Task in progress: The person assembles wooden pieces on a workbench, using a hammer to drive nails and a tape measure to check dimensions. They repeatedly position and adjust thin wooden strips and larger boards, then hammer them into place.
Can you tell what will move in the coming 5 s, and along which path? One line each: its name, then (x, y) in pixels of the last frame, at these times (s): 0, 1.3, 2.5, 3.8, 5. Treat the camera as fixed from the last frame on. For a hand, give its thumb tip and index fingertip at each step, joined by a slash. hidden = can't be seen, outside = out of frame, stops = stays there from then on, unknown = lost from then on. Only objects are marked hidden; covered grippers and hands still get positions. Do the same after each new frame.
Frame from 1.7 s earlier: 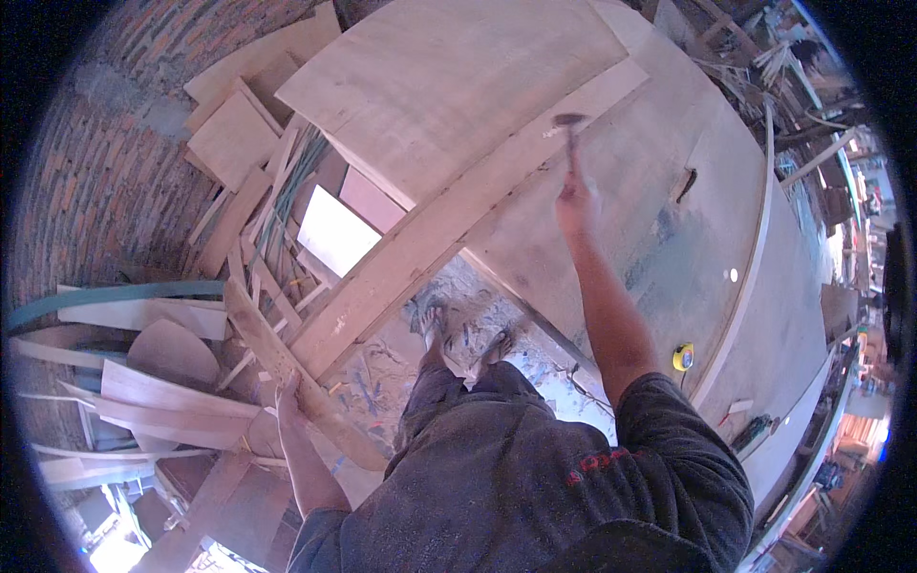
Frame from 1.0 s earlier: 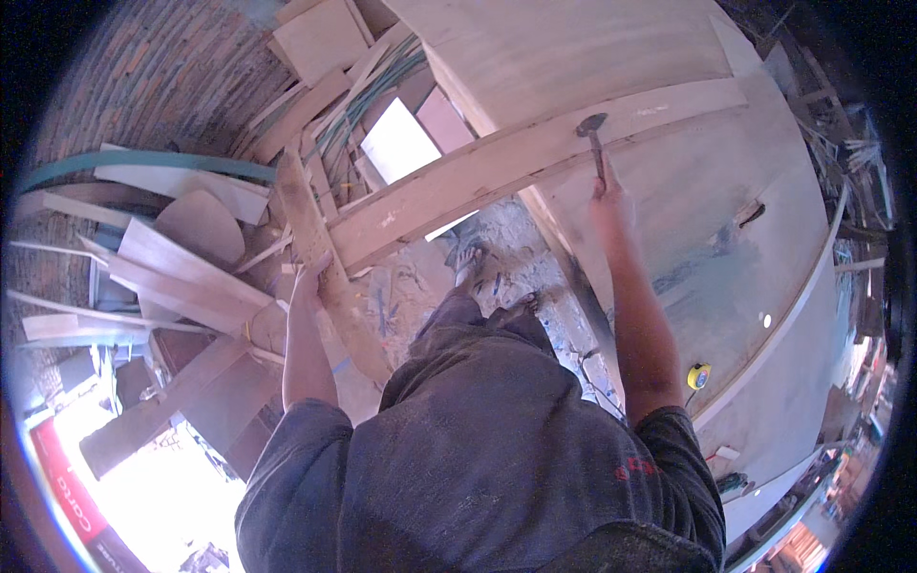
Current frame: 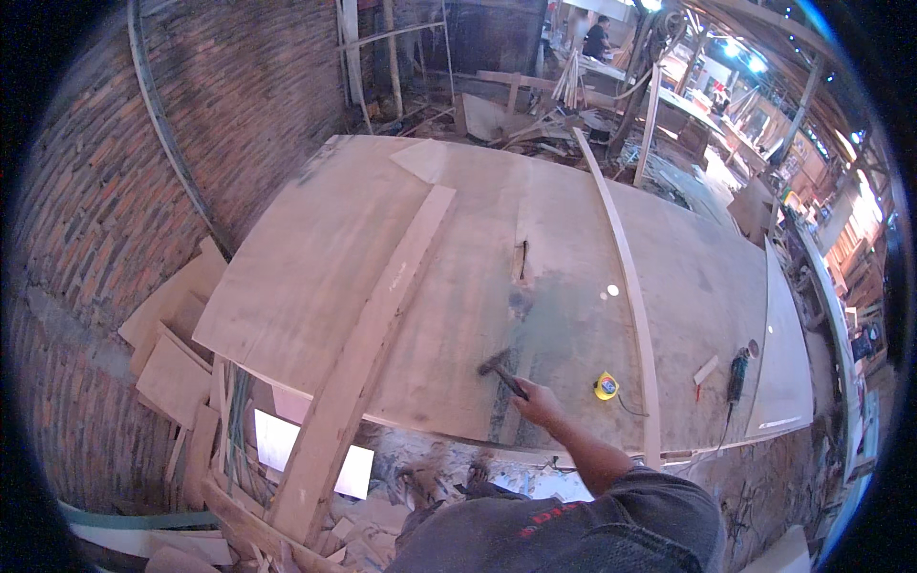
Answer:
hammer: (510, 380) (563, 409) stops
yellow tape measure: (606, 387) (561, 456) (535, 490) (489, 442) (546, 281)
T-shaped wooden saw fence: (375, 322) (441, 283) (486, 300) (484, 303) (481, 338)
left hand: (284, 518)/(282, 517) (391, 424)/(387, 403) (441, 455)/(456, 436) (459, 435)/(455, 428) (368, 436)/(365, 438)
right hand: (513, 398)/(513, 376) (580, 441)/(556, 436) (524, 469)/(523, 475) (477, 449)/(479, 430) (540, 280)/(545, 280)

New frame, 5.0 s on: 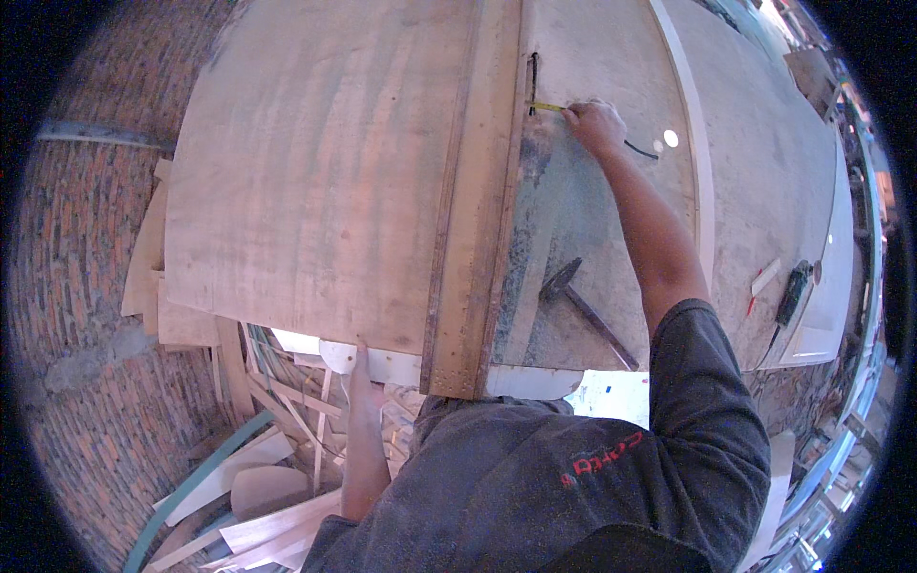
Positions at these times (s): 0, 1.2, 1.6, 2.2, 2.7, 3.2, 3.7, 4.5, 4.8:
hammer: (587, 311) (587, 311) (587, 311) (587, 311) (587, 311) (587, 311) (586, 294) (511, 335) (520, 291)
yellow tape measure: (573, 113) (568, 111) (567, 113) (567, 113) (565, 113) (609, 152) (644, 238) stops
T-shaped wooden saw fence: (480, 201) (473, 202) (473, 205) (473, 207) (473, 204) (471, 173) (481, 240) (473, 190) (472, 181)
left hand: (360, 346)/(361, 340) (363, 346)/(362, 342) (363, 347)/(363, 343) (357, 346)/(360, 344) (358, 346)/(360, 346) (360, 341)/(362, 337) (360, 362)/(320, 368) (488, 326)/(411, 316) (488, 330)/(413, 316)
right hand: (564, 111)/(571, 109) (561, 110)/(567, 108) (560, 110)/(567, 109) (559, 110)/(566, 111) (559, 111)/(566, 110) (586, 139)/(606, 123) (593, 292)/(614, 285) (544, 332)/(528, 309) (546, 292)/(533, 266)

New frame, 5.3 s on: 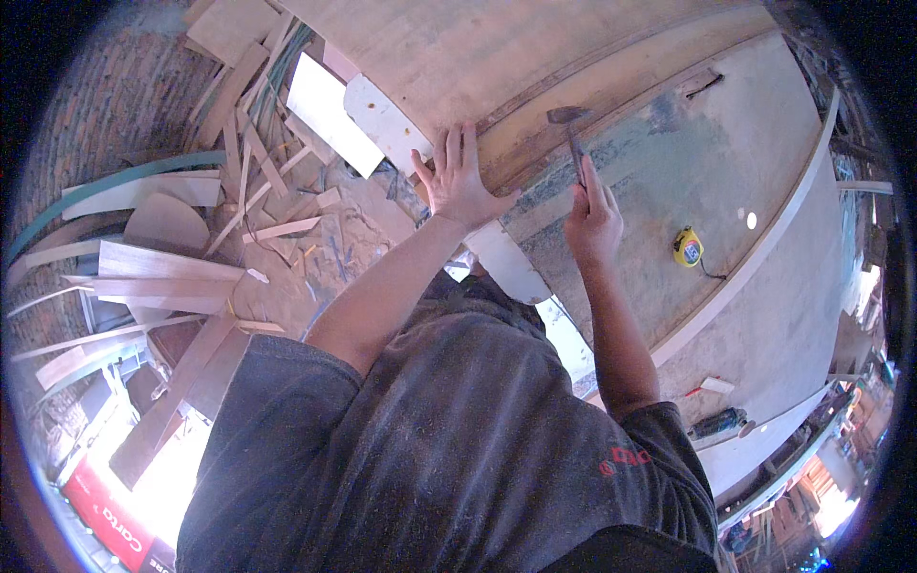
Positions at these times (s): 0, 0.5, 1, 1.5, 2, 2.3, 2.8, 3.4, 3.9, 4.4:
hammer: (576, 150) (608, 155) (684, 131) (741, 109) (729, 55) (751, 58) (728, 52) outside stops
T-shaped wooden saw fence: (595, 93) (590, 94) (607, 94) (639, 66) (645, 63) (650, 63) (661, 67) (673, 68) (628, 70) (628, 70)
long thin wooden strip: (777, 229) (777, 229) (777, 229) (777, 229) (777, 229) (777, 229) (777, 229) (777, 229) (777, 229) (745, 255)
left hand: (512, 194)/(466, 122) (515, 197)/(466, 123) (515, 196)/(461, 123) (603, 136)/(569, 68) (596, 140)/(568, 71) (597, 138)/(569, 69) (600, 141)/(575, 72) (600, 138)/(573, 69) (580, 156)/(570, 83) (510, 165)/(496, 99)
right hand: (581, 189)/(591, 158) (597, 186)/(609, 158) (661, 159)/(683, 139) (727, 147)/(738, 134) (725, 91)/(732, 75) (737, 91)/(748, 77) (719, 69)/(726, 56) (664, 230)/(686, 225) (671, 336)/(685, 336) (583, 386)/(597, 398)

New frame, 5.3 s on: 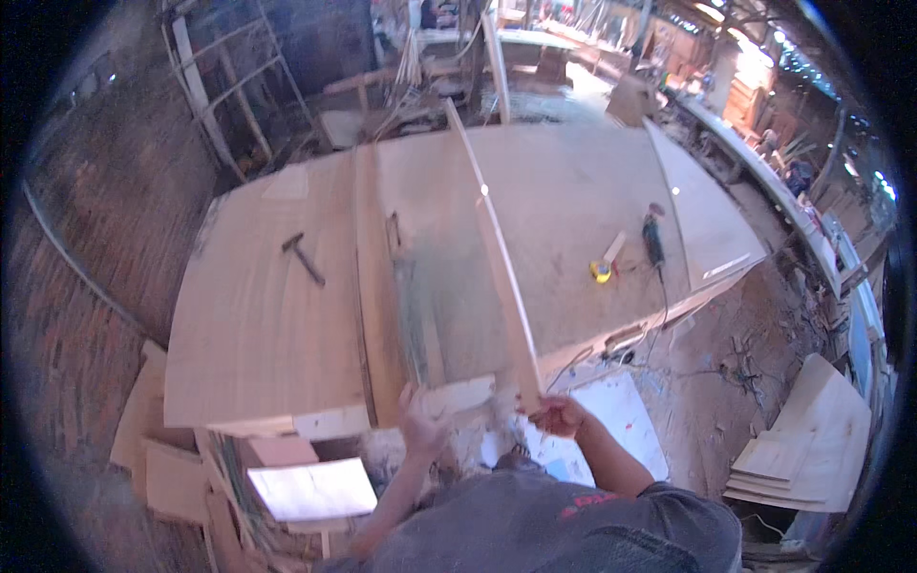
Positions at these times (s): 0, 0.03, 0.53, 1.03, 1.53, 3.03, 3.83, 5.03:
long thin wooden strip: (497, 251) (499, 253) (524, 251) (530, 294) (500, 273) (475, 251) (479, 259) (473, 272)
left hand: (448, 406)/(423, 386) (455, 408)/(430, 387) (526, 406)/(510, 390) (535, 394)/(528, 397) (520, 386)/(521, 389) (478, 381)/(492, 392) (499, 383)/(484, 374) (502, 420)/(476, 425)
right hand: (540, 396)/(522, 397) (543, 395)/(522, 397) (582, 390)/(557, 398) (582, 379)/(564, 394) (536, 419)/(526, 423) (551, 431)/(547, 432) (563, 433)/(560, 435) (560, 387)/(557, 388)

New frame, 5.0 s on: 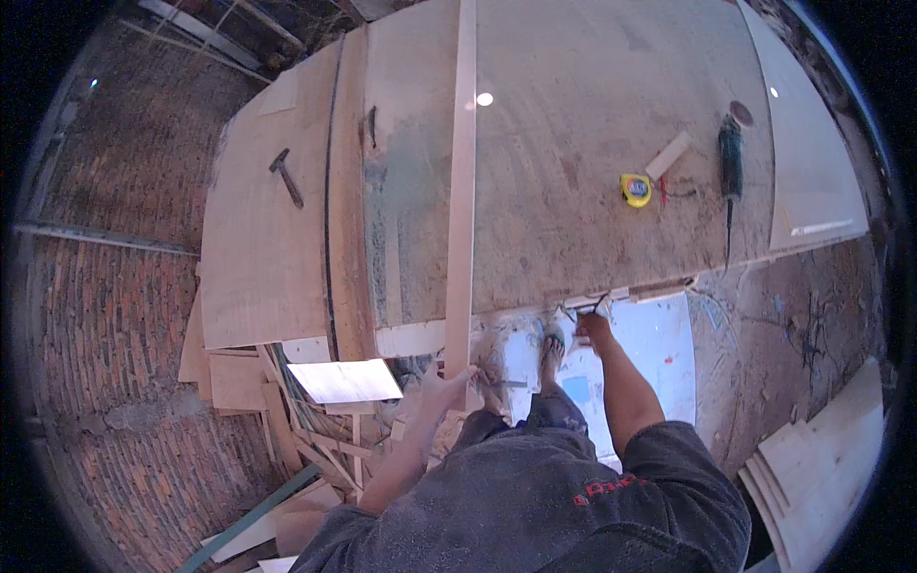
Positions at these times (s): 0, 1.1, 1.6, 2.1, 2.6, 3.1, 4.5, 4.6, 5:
long thin wooden strip: (463, 179) (439, 217) (438, 206) (442, 215) (455, 179) (443, 225) (421, 355) (416, 363) (411, 355)
black power cord with plug: (596, 304) (667, 371) (592, 361) (589, 325) (589, 319) (608, 299) stops
left hand: (472, 370)/(452, 364) (441, 374)/(454, 377) (444, 368)/(430, 363) (451, 387)/(445, 397) (467, 402)/(461, 404) (448, 454)/(451, 456) (444, 524)/(451, 524) (448, 530)/(456, 530) (443, 517)/(449, 519)
right hand: (576, 319)/(574, 317) (693, 490)/(695, 494) (667, 357)/(663, 358) (631, 301)/(625, 301) (631, 292)/(625, 296) (561, 322)/(563, 311) (419, 347)/(429, 309) (414, 363)/(425, 325) (408, 353)/(414, 312)

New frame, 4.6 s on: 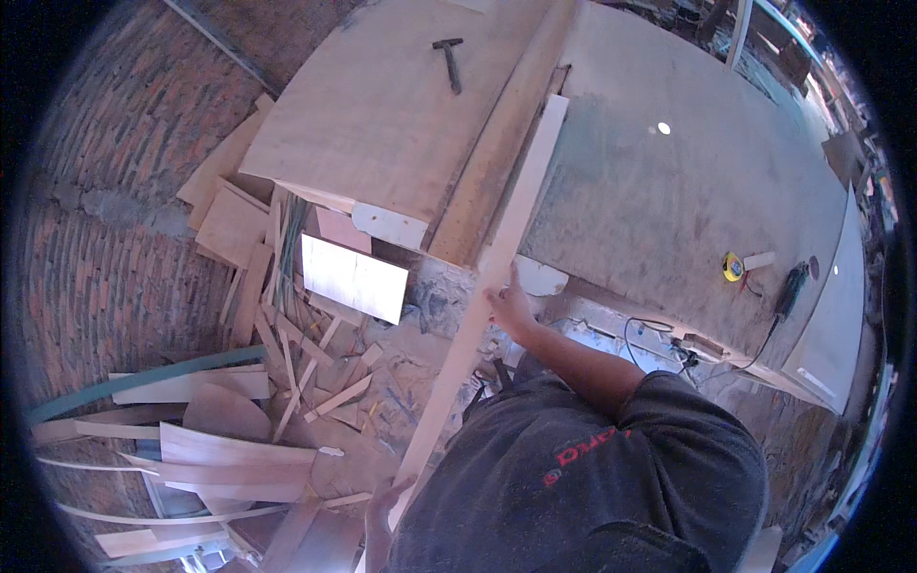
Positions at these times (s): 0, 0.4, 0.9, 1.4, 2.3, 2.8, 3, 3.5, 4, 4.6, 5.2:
long thin wooden strip: (484, 294) (482, 283) (476, 278) (485, 248) (494, 223) (504, 214) (494, 216) (505, 215) (510, 199) (523, 168) (510, 208)
left hand: (412, 475)/(413, 478) (409, 459)/(408, 463) (407, 452)/(407, 453) (417, 418)/(415, 424) (423, 406)/(419, 415) (440, 377)/(428, 382) (432, 376)/(421, 379) (438, 371)/(431, 363) (448, 338)/(438, 337) (486, 275)/(472, 283) (419, 411)/(415, 420)
right hand: (488, 293)/(514, 264) (490, 279)/(516, 247) (490, 271)/(511, 237) (495, 251)/(519, 221) (506, 215)/(526, 189) (522, 193)/(532, 166) (515, 184)/(525, 165) (494, 260)/(517, 230) (507, 224)/(529, 195) (532, 171)/(546, 147) (530, 165)/(535, 155)

